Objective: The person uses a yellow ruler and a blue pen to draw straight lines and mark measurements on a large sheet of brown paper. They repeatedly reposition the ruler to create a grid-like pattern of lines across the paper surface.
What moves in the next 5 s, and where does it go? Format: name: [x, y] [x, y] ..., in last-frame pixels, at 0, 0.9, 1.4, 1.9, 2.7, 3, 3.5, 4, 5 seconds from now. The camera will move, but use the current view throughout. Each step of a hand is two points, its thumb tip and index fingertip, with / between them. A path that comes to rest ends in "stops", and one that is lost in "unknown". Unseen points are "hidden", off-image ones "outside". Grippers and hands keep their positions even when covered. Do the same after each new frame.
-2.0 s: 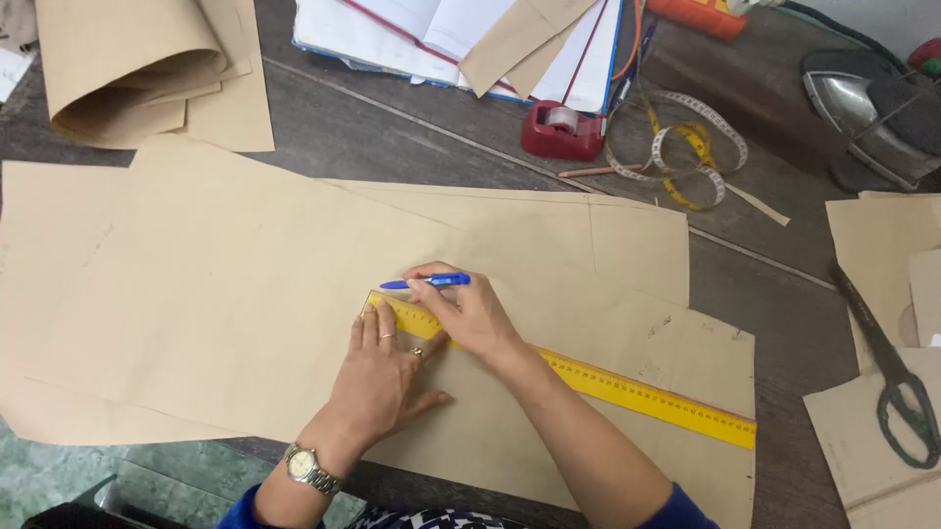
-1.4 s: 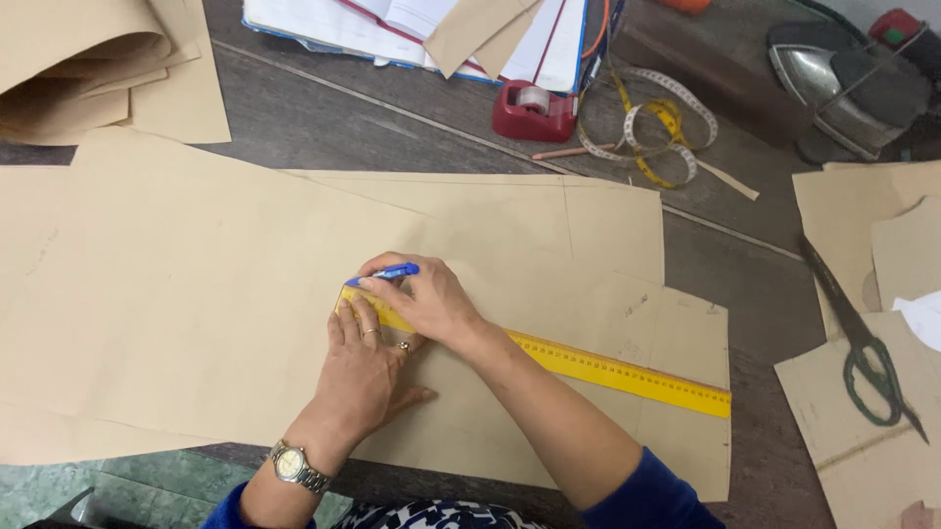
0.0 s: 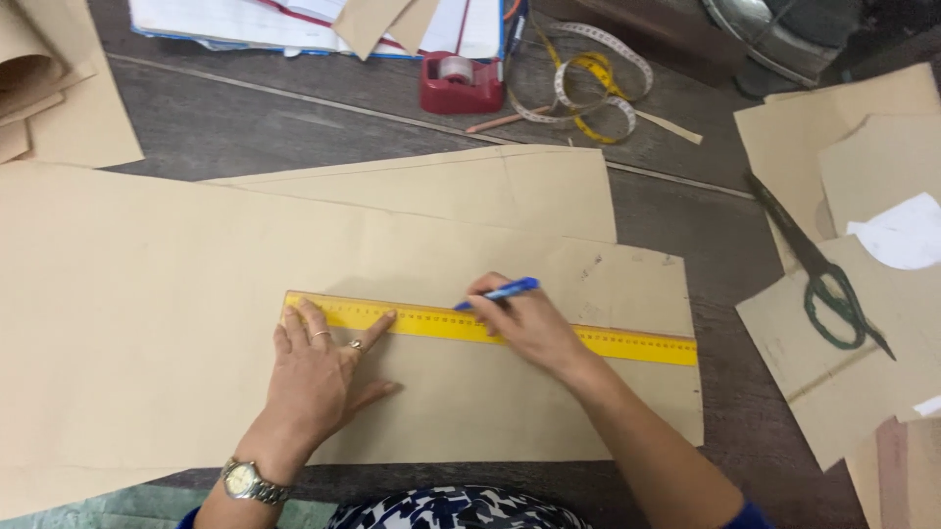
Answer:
yellow ruler: [485, 328] [475, 327] [472, 328] [351, 325] [355, 325] [351, 322] [360, 323] [387, 328] [429, 335]
blue pen: [497, 294] [741, 329] [710, 372] [714, 366] [722, 365] [710, 356] [687, 355] [736, 355] [710, 382]
large brown paper pattern sheet: [338, 323] [338, 323] [338, 323] [318, 335] [325, 342] [328, 337] [332, 340] [355, 343] [398, 343]
left hand: [399, 385]/[390, 309] [391, 389]/[387, 310] [365, 386]/[354, 317] [186, 367]/[174, 327] [190, 371]/[177, 330] [188, 362]/[178, 326] [193, 368]/[181, 327] [216, 372]/[201, 331] [271, 384]/[268, 344]
right hand: [470, 300]/[465, 306] [714, 324]/[701, 334] [699, 360]/[697, 339] [680, 350]/[701, 346] [691, 338]/[701, 341] [666, 342]/[685, 339] [656, 336]/[665, 331] [697, 345]/[719, 348] [681, 371]/[687, 358]

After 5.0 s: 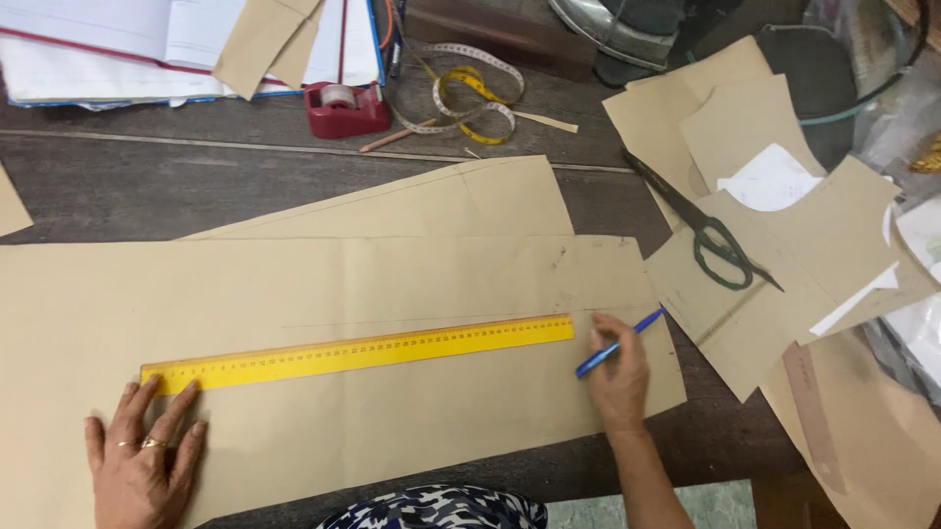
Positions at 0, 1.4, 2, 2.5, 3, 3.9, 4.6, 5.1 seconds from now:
yellow ruler: [360, 353] [355, 347] [356, 346] [357, 348] [363, 348] [372, 346] [314, 348] [318, 347]
blue pen: [619, 342] [600, 353] [599, 352] [599, 353] [600, 353] [599, 354] [555, 355] [555, 355]
left hand: [197, 431]/[187, 389] [191, 417]/[184, 378] [189, 416]/[183, 377] [190, 417]/[185, 377] [194, 420]/[189, 376] [195, 418]/[189, 375] [149, 410]/[130, 376] [144, 406]/[130, 375]
right hand: [593, 338]/[596, 325] [570, 348]/[575, 335] [570, 348]/[576, 333] [571, 347]/[576, 337] [571, 350]/[576, 338] [570, 351]/[574, 341] [528, 355]/[530, 331] [527, 356]/[530, 337]

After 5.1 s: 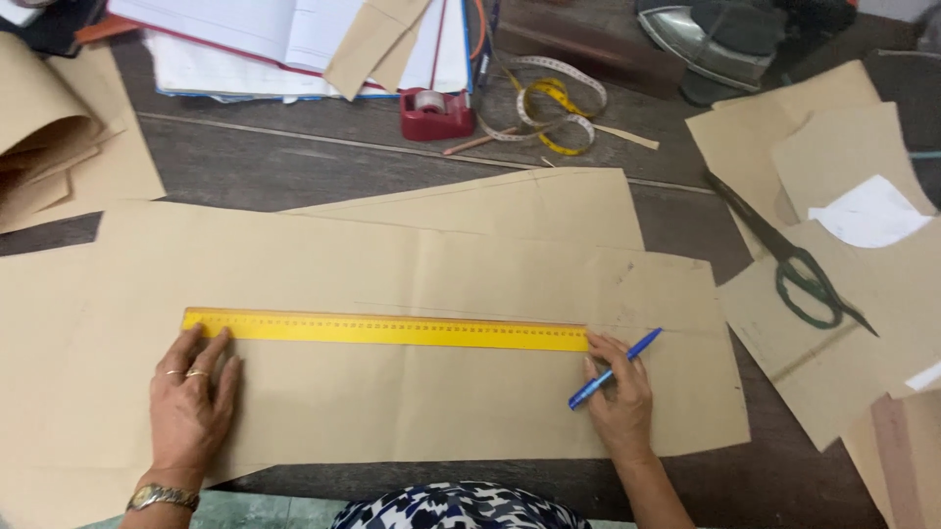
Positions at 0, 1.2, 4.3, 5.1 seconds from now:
yellow ruler: [387, 329] [292, 318] [283, 316] [296, 314]
blue pen: [615, 367] [522, 365] stops
left hand: [233, 362]/[225, 333] [131, 332]/[114, 310] stops
right hand: [585, 365]/[590, 346] [496, 366]/[495, 347] [494, 365]/[495, 353] [490, 372]/[493, 355]

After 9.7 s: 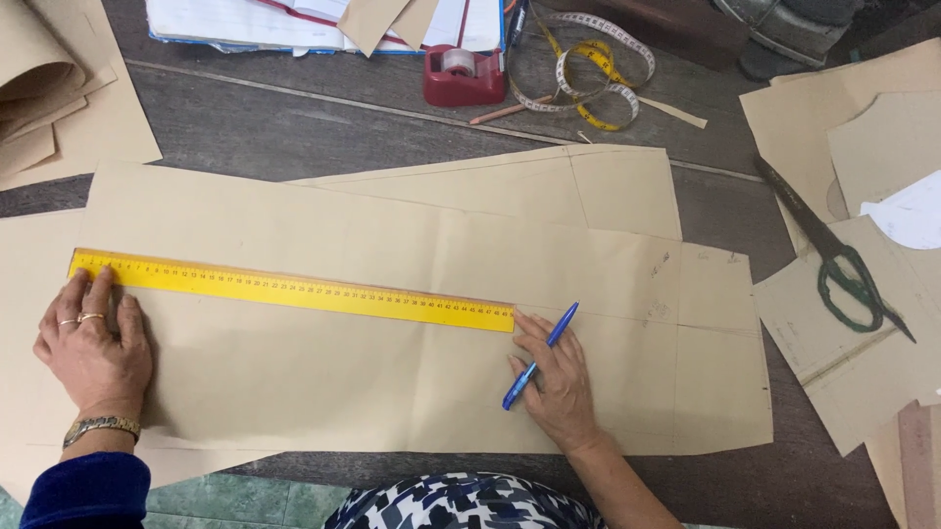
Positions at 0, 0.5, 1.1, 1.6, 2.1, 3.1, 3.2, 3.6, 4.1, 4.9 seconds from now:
left hand: [128, 303]/[107, 273] [128, 302]/[106, 273] [128, 303]/[106, 273] [128, 305]/[105, 275] [129, 305]/[108, 274] [176, 286]/[119, 272] [192, 287]/[121, 274] [220, 294]/[151, 295] [235, 285]/[161, 298] [231, 280]/[158, 295]

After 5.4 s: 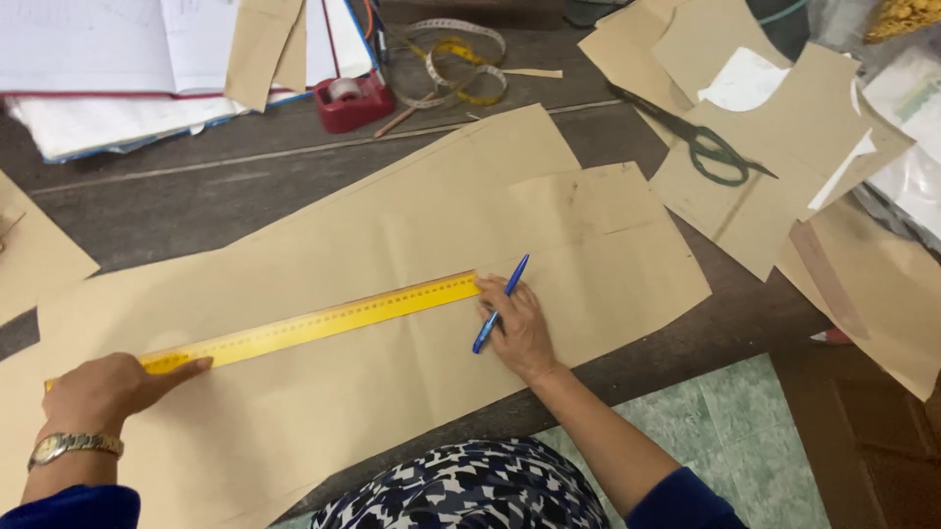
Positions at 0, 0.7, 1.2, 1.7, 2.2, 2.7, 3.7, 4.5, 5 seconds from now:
yellow ruler: [273, 336] [276, 335] [274, 338] [271, 341] [292, 333] [298, 342] [272, 341] [270, 334] [246, 321]
blue pen: [501, 304] [502, 303] [502, 305] [500, 307] [248, 274] [76, 347] [524, 247] [512, 303] [458, 297]
left hand: [211, 355]/[143, 397] [213, 357]/[146, 397] [215, 358]/[149, 398] [217, 360]/[152, 405] [222, 358]/[139, 382] [225, 365]/[105, 383] [213, 361]/[149, 391] [283, 394]/[229, 340] [259, 377]/[208, 314]
right hand: [482, 306]/[477, 288] [482, 309]/[473, 285] [480, 312]/[473, 289] [479, 313]/[472, 297] [223, 280]/[208, 281] [45, 362]/[40, 363] [500, 256]/[501, 256] [489, 321]/[487, 286] [434, 320]/[437, 286]

